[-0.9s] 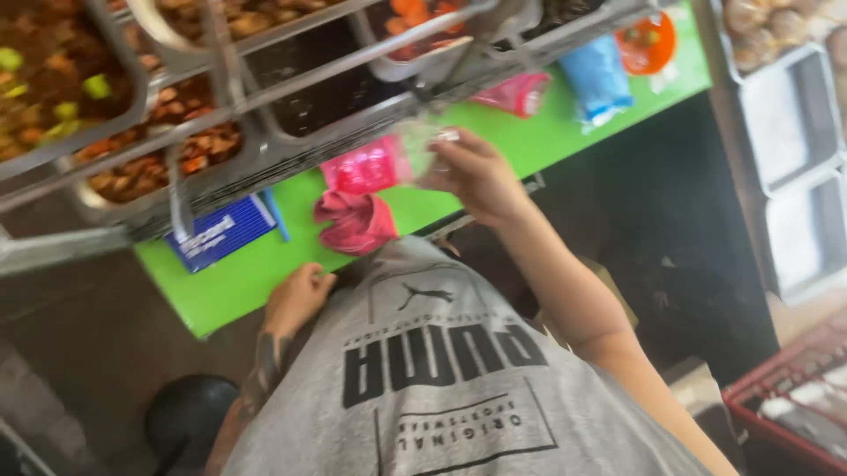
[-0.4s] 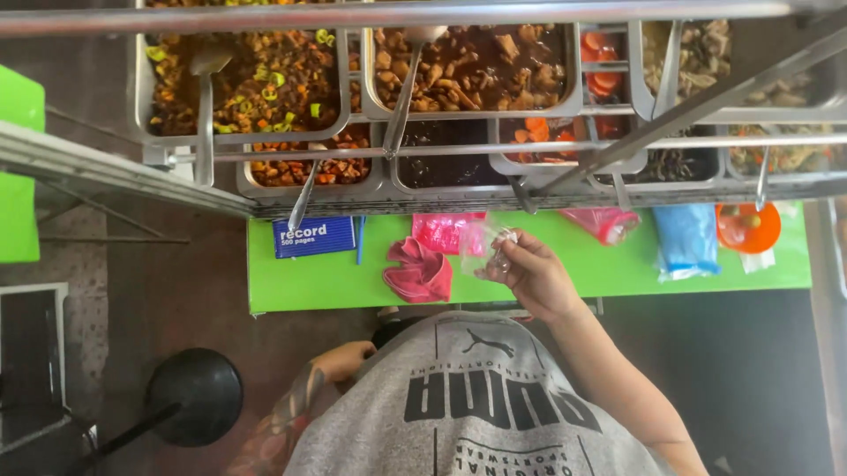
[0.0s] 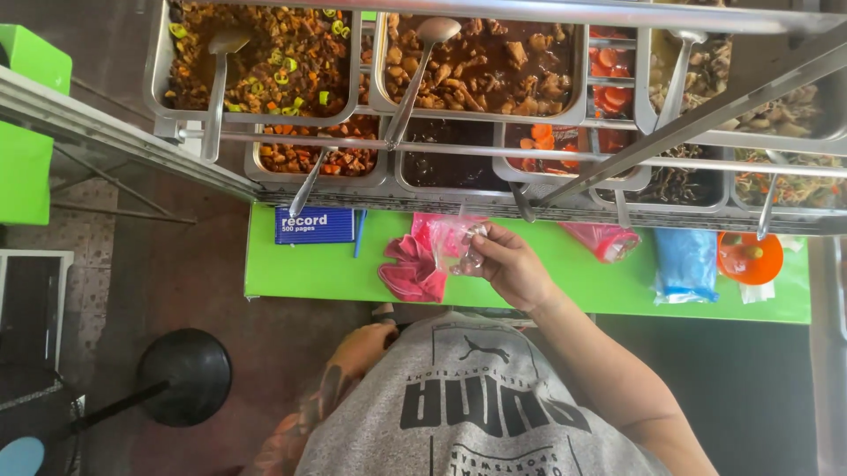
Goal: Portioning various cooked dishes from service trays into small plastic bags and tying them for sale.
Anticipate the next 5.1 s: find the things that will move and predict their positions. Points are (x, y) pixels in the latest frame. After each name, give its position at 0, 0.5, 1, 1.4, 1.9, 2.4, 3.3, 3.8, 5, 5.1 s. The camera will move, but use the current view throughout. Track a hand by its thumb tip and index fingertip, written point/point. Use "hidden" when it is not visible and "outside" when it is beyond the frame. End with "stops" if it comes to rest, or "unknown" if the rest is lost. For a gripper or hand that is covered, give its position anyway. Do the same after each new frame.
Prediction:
small clear plastic bag: (461, 246) (469, 246) (460, 240) (447, 261) (453, 261) (505, 263) (517, 241) (478, 209) stops
metal serving spoon: (520, 200) (520, 200) (520, 200) (520, 200) (520, 200) (520, 200) (459, 180) (426, 164) (417, 158) (415, 163)
left hand: (401, 347)/(400, 339) (363, 310)/(349, 317) (411, 284)/(410, 261) (431, 265)/(438, 255) (429, 258)/(437, 249) (478, 227)/(488, 208) (455, 186)/(449, 185) (410, 164)/(410, 160) (414, 162)/(414, 158) (402, 167)/(404, 164)
right hand: (474, 236)/(467, 240) (486, 238)/(479, 239) (477, 229)/(469, 233) (454, 248)/(447, 250) (467, 255)/(462, 257) (525, 270)/(518, 266) (534, 239)/(525, 239) (500, 211)/(494, 210) (503, 204)/(493, 203) (504, 202)/(496, 200)

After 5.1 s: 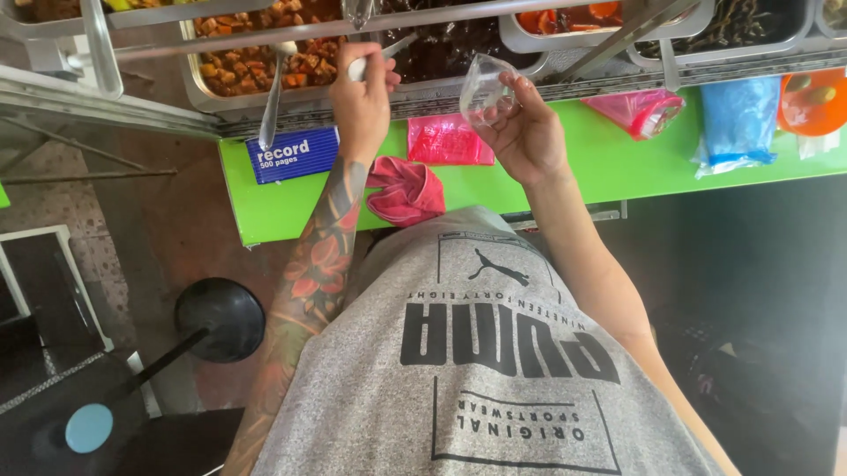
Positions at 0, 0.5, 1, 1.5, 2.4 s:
small clear plastic bag: (487, 90) (484, 92) (473, 85) (464, 83) (459, 116)
metal serving spoon: (394, 49) (383, 47) (373, 46) (375, 55) (425, 56)
left hand: (379, 57)/(381, 53) (383, 23)/(383, 3) (348, 58)/(350, 50) (363, 82)/(366, 77) (426, 98)/(432, 102)
right hand: (516, 83)/(506, 81) (515, 82)/(501, 78) (504, 75)/(490, 69) (493, 72)/(477, 64) (471, 116)/(479, 109)

